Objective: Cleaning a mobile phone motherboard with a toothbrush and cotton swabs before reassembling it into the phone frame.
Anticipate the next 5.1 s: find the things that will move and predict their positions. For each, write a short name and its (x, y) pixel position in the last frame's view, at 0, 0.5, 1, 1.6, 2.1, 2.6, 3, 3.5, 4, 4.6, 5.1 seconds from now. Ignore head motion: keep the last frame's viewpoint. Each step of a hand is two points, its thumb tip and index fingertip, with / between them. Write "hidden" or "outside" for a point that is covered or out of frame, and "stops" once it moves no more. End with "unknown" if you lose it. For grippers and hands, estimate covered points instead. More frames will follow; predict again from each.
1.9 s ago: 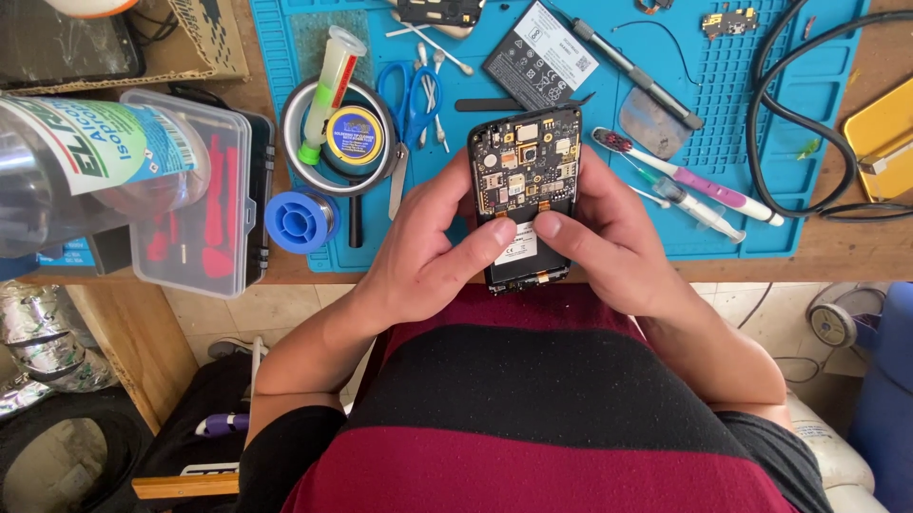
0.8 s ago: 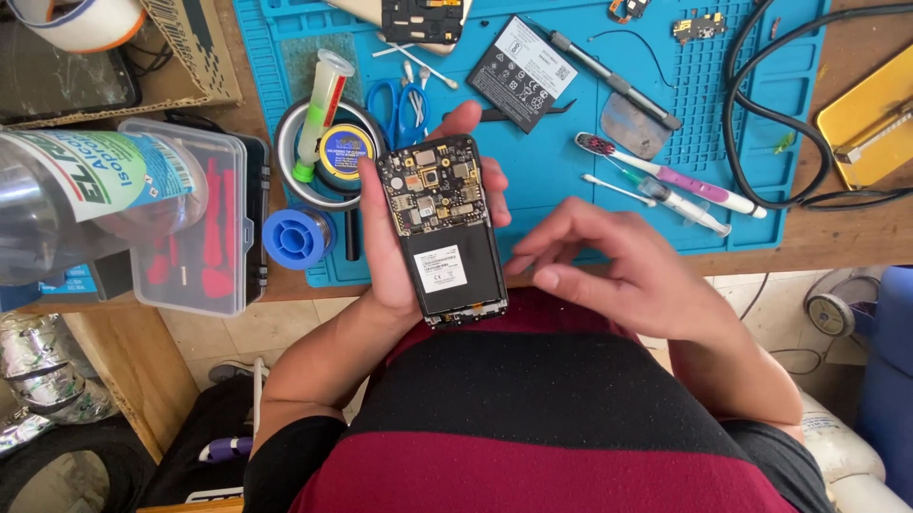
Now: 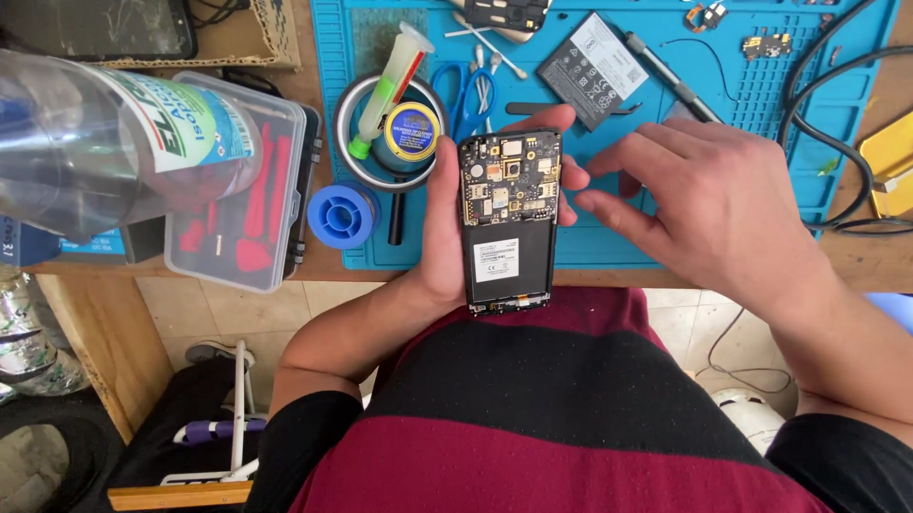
opened phone with exposed motherboard: (509, 221) (522, 223) (530, 224) (534, 227) (508, 202) (514, 200) (532, 210) (582, 243) (596, 242) (604, 241) (607, 243)
clear syringe with green needle hub: (789, 215) (789, 215) (789, 215) (789, 215) (789, 215) (762, 216) (764, 225) (768, 230) (738, 255) (745, 250) (732, 249)
left hand: (443, 139)/(569, 118) (460, 138)/(582, 121) (472, 139)/(588, 124) (476, 139)/(592, 126) (435, 124)/(552, 93) (436, 124)/(556, 128) (458, 139)/(579, 147) (558, 241)/(588, 200) (574, 257)/(585, 194) (580, 248)/(597, 202) (580, 263)/(591, 207)
right hand: (579, 199)/(614, 180) (586, 216)/(620, 205) (581, 219)/(611, 178) (599, 222)/(623, 188) (723, 185)/(749, 190) (710, 222)/(752, 209) (732, 223)/(761, 213) (749, 255)/(766, 230) (743, 292)/(763, 268) (757, 288)/(784, 258) (736, 286)/(768, 264)

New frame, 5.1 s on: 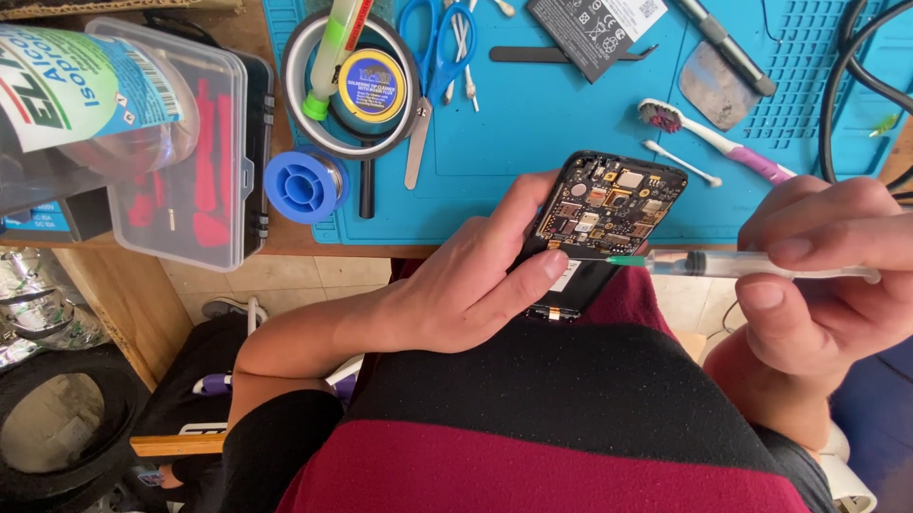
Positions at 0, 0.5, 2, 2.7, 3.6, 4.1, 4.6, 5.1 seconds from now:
opened phone with exposed motherboard: (599, 231) (604, 230) (585, 220) (583, 222) (584, 228) (587, 228) (554, 194) (555, 163)
clear syringe with green needle hub: (742, 264) (724, 258) (788, 263) (769, 268) (762, 277) (768, 276) (815, 210) (660, 233)
left hand: (563, 256)/(585, 184) (567, 259)/(586, 179) (571, 260)/(584, 175) (575, 258)/(575, 175) (577, 269)/(570, 180) (577, 267)/(568, 185) (569, 223)/(560, 138) (565, 197)/(556, 94)
right hand: (752, 279)/(793, 255) (736, 270)/(783, 249) (805, 278)/(839, 258) (778, 284)/(822, 270) (763, 292)/(808, 280) (761, 290)/(798, 281) (748, 221)/(820, 224) (710, 191)/(747, 159)

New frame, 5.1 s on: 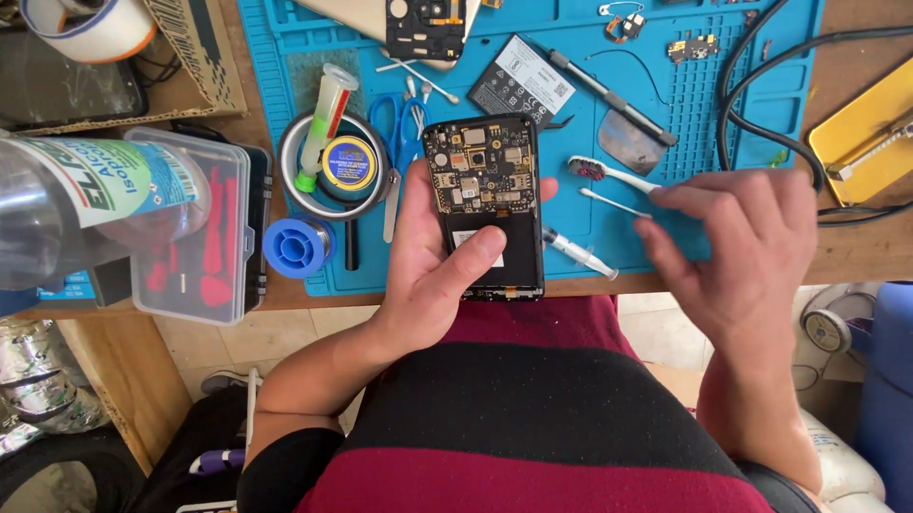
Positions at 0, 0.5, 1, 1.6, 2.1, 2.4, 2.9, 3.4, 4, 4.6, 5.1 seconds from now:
opened phone with exposed motherboard: (488, 208) (505, 197) (507, 196) (517, 186) (538, 223) (514, 214) (509, 234) (516, 236) stops
pink and white toothbrush: (653, 188) (672, 178) (652, 242) (635, 239) (656, 231) (653, 261) (625, 267) (630, 268) (629, 277) (632, 263) (668, 242)
left hand: (496, 233)/(485, 157) (472, 213)/(506, 141) (469, 210)/(491, 140) (491, 225)/(492, 142) (496, 291)/(507, 150) (518, 287)/(498, 130) (500, 307)/(488, 145) (499, 310)/(485, 160) (497, 311)/(486, 164) stops
right hand: (633, 222)/(660, 195) (666, 182)/(687, 176) (680, 251)/(682, 222) (585, 250)/(617, 211) (608, 247)/(633, 206) (661, 274)/(637, 241) (630, 271)/(624, 244) (635, 279)/(631, 246) (633, 277)/(631, 244) (636, 278)/(637, 243) (668, 260)/(677, 220)

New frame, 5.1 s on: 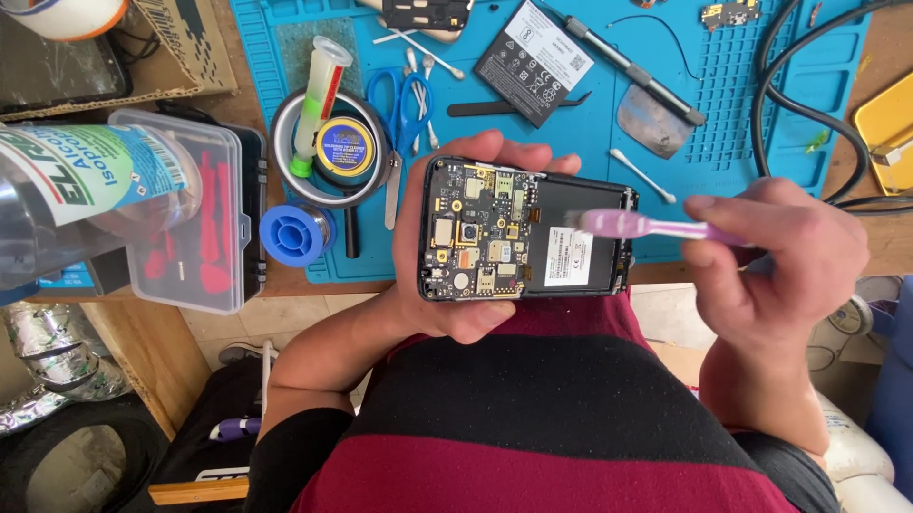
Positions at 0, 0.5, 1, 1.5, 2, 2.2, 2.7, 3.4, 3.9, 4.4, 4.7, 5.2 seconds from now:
opened phone with exposed motherboard: (525, 232) (525, 255) (536, 248) (539, 249) (541, 248) (542, 248) (546, 252) (526, 228) (533, 232) (539, 232) (538, 234) (540, 241)
pink and white toothbrush: (692, 231) (672, 240) (672, 236) (672, 234) (673, 232) (669, 242) (666, 248) (667, 260) (661, 247) (654, 257) (651, 267) (694, 250)
left hand: (502, 311)/(495, 152) (522, 330)/(516, 166) (517, 327)/(504, 179) (520, 326)/(505, 180) (526, 318)/(505, 182) (520, 325)/(507, 181) (526, 315)/(509, 181) (523, 293)/(501, 139) (521, 301)/(499, 155) (522, 296)/(496, 157) (518, 297)/(494, 159) (524, 308)/(503, 165)
right hand: (692, 253)/(703, 207) (673, 249)/(692, 219) (672, 253)/(697, 227) (674, 247)/(702, 226) (671, 250)/(699, 224) (669, 253)/(700, 229) (670, 246)/(697, 226) (678, 261)/(684, 240) (668, 256)/(680, 234) (663, 259)/(675, 239) (660, 262)/(673, 242) (692, 251)/(712, 229)

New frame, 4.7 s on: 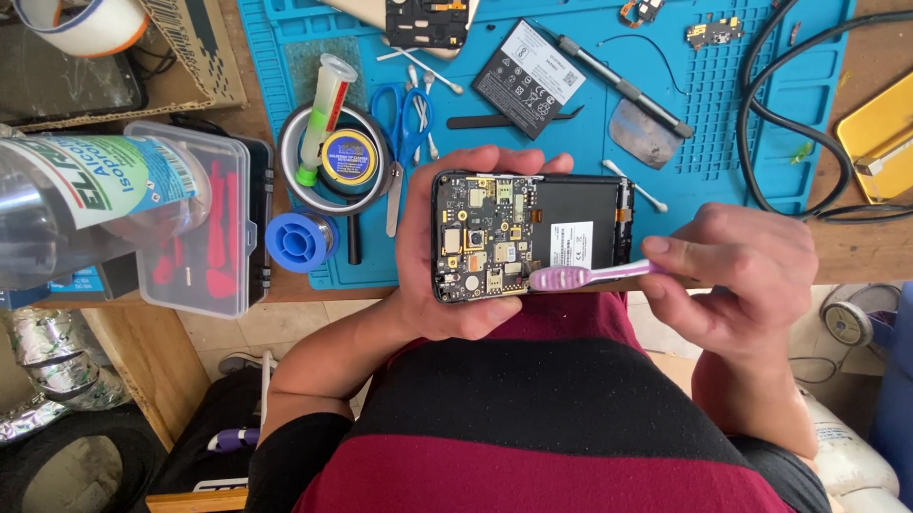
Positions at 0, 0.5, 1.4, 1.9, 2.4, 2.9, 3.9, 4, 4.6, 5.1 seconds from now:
opened phone with exposed motherboard: (529, 235) (532, 242) (489, 223) (498, 226) (502, 221) (514, 215) (518, 221) (520, 226) stops
pink and white toothbrush: (639, 268) (680, 251) (655, 213) (644, 213) (631, 212) stops
white cotton swab: (636, 185) (636, 185) (636, 185) (620, 169) (708, 199) (620, 270) (569, 259) (559, 254) (562, 255) (563, 261)
left hand: (511, 297)/(487, 165) (517, 307)/(495, 171) (451, 283)/(452, 126) (465, 288)/(462, 138) (468, 284)/(464, 134) (490, 281)/(480, 140) (501, 289)/(486, 149) (503, 292)/(489, 154) (500, 292)/(483, 161) (499, 295)/(480, 164)
right hand: (649, 264)/(661, 245) (679, 253)/(698, 232) (644, 213)/(668, 202) (614, 168)/(649, 164) (676, 176)/(681, 174) (625, 264)/(634, 262) (583, 263)/(569, 247) (581, 258)/(571, 242) (576, 255)/(581, 241) (577, 261)/(586, 251)

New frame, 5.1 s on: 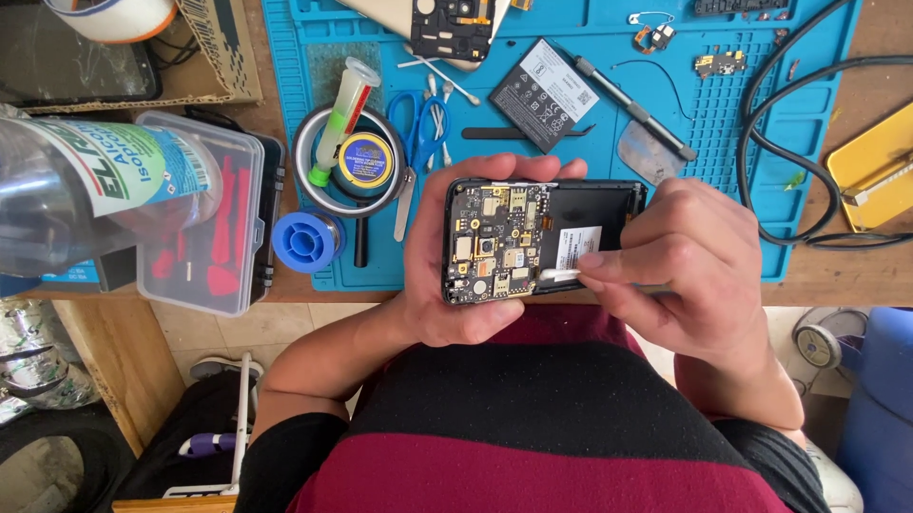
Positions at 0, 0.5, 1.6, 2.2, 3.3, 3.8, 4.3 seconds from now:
opened phone with exposed motherboard: (542, 239) (543, 242) (553, 251) (554, 251) (555, 266) (554, 263) (499, 219)
white cotton swab: (576, 272) (586, 270) (584, 284) (582, 280) (596, 258) (597, 252) (676, 216)
left hand: (515, 302)/(504, 175) (524, 304)/(512, 182) (527, 314)/(517, 190) (527, 313)/(519, 192) (524, 327)/(528, 207) (523, 325)/(526, 204) (466, 279)/(451, 133)
right hand: (588, 273)/(596, 265) (595, 267)/(608, 264) (589, 281)/(597, 275) (592, 272)/(592, 266) (601, 255)/(614, 244) (605, 252)/(611, 241) (657, 205)/(676, 210)

